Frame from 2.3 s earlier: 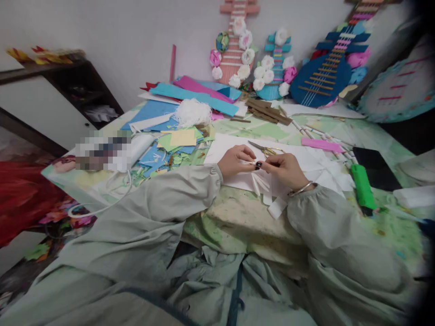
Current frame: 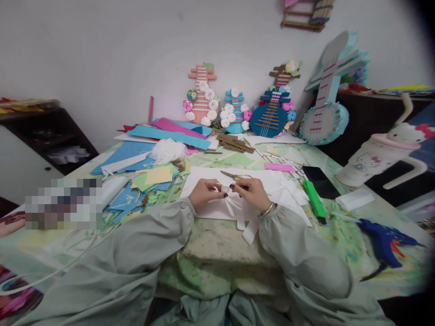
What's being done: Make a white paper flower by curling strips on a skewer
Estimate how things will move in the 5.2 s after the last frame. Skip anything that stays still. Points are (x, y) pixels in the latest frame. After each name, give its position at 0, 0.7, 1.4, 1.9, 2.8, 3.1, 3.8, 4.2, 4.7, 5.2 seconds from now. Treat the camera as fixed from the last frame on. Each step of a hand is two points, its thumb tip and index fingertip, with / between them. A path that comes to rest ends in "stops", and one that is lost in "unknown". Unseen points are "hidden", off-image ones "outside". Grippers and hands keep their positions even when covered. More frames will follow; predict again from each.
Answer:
left hand: (228, 195)/(226, 192) (228, 196)/(228, 188) (225, 199)/(230, 189) (224, 184)/(224, 186) (226, 191)/(229, 189) (226, 192)/(231, 188) (229, 195)/(229, 194) (230, 196)/(230, 194) (231, 192)/(232, 193) (230, 191)/(233, 190)
right hand: (231, 185)/(233, 192) (236, 186)/(225, 180) (239, 187)/(224, 183) (238, 188)/(222, 185) (230, 190)/(234, 193) (230, 189)/(235, 195) (230, 189)/(236, 193) (230, 190)/(237, 193) (232, 190)/(238, 192) (234, 189)/(234, 192)

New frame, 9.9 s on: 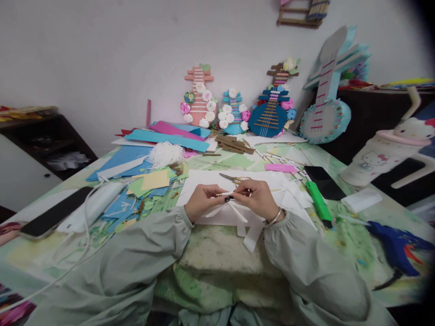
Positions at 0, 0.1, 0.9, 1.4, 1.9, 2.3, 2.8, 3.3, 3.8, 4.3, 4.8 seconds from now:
white paper flower with strip petals: (228, 205) (228, 204) (228, 199) (229, 200) (229, 198) (230, 197) (229, 187) (227, 189) (227, 187) (233, 171) (234, 158)
thin wooden skewer: (245, 193) (245, 193) (247, 193) (247, 193) (248, 193) (249, 195) (249, 193) (248, 192) (249, 190) (252, 176) (249, 163)
left hand: (230, 199)/(231, 195) (229, 197)/(231, 194) (229, 198)/(230, 193) (229, 196)/(232, 192) (227, 197)/(233, 193) (226, 196)/(233, 193) (227, 194)/(229, 192) (226, 194)/(227, 191) (229, 197)/(234, 186) unknown
right hand: (230, 194)/(236, 197) (230, 194)/(237, 196) (230, 193)/(237, 197) (230, 195)/(237, 197) (232, 194)/(236, 197) (231, 197)/(237, 199) (232, 194)/(237, 197) (231, 194)/(229, 190) (233, 191)/(228, 189) (241, 172)/(238, 171) (240, 160)/(238, 159)

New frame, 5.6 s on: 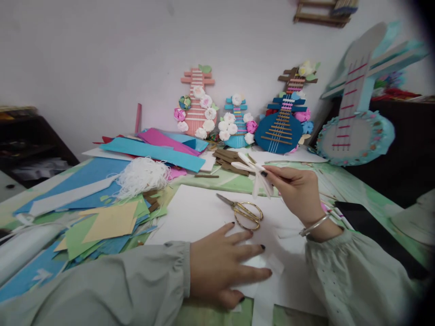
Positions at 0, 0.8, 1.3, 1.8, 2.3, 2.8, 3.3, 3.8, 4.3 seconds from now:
white paper flower with strip petals: (253, 171) (224, 196) (222, 207) (212, 208) (208, 213) (211, 205) (220, 208) (221, 206) (218, 198)
thin wooden skewer: (280, 178) (249, 193) (245, 200) (244, 205) (241, 206) (242, 204) (246, 198) (250, 205) (253, 206)
left hand: (245, 304)/(274, 277) (216, 202)/(218, 188) (221, 203)/(221, 198) (214, 192)/(221, 197) (218, 203)/(218, 204) (217, 195)/(216, 191) (222, 204)/(218, 198) (221, 203)/(223, 204) (217, 201)/(216, 208)
right hand: (265, 174)/(261, 168) (231, 191)/(225, 187) (225, 202)/(220, 199) (224, 211)/(216, 208) (221, 217)/(213, 213) (221, 213)/(214, 209) (225, 203)/(220, 202) (224, 205)/(223, 207) (225, 204)/(231, 211)

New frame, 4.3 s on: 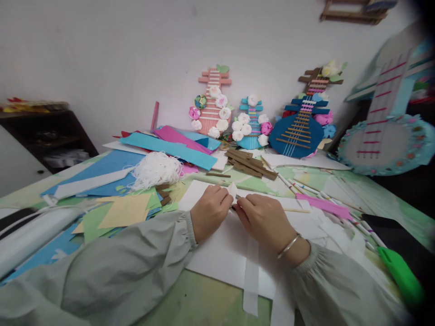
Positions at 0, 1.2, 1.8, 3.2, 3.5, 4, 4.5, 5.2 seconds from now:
thin wooden skewer: (270, 209) (276, 210) (278, 212) (226, 164) (231, 162) (244, 167) (238, 165) (271, 197)
left hand: (231, 201)/(229, 207) (233, 204)/(228, 211) (231, 204)/(228, 214) (229, 198)/(220, 195) (232, 197)/(224, 196) (237, 201)/(230, 203) (229, 198)/(222, 199) (225, 202)/(227, 211)
right hand: (239, 204)/(245, 213) (241, 204)/(249, 216) (238, 207)/(247, 218) (249, 192)/(249, 197) (245, 197)/(243, 191) (239, 202)/(236, 204) (259, 189)/(256, 189) (243, 196)/(238, 203)

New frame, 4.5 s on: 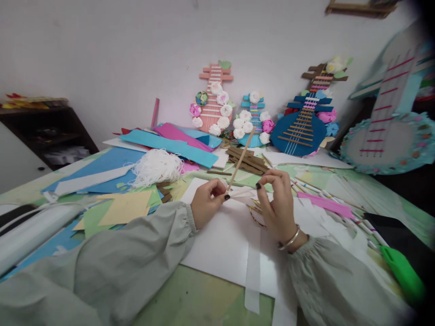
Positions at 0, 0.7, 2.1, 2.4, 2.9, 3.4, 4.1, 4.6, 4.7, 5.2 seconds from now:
white paper flower with strip petals: (238, 195) (233, 199) (231, 191) (234, 196) (232, 196) (226, 195) (225, 197) (226, 192) (227, 194) (239, 203)
thin wooden skewer: (240, 162) (274, 194) (259, 187) (260, 199) (260, 206) (257, 202) (265, 207) (271, 192) (273, 184) (265, 193)
left hand: (231, 195)/(224, 196) (227, 199)/(229, 208) (228, 191)/(227, 190) (228, 192)/(225, 185) (232, 194)/(225, 183) (227, 186)/(227, 179) (231, 191)/(227, 184) (228, 191)/(224, 178) (230, 193)/(225, 179) (235, 208)/(236, 187)
right hand: (262, 186)/(259, 186) (246, 193)/(240, 200) (274, 183)/(274, 184) (265, 203)/(257, 198) (249, 199)/(237, 184) (246, 201)/(230, 185) (249, 200)/(230, 188) (262, 189)/(264, 197) (262, 188)/(262, 194) (245, 195)/(244, 196)

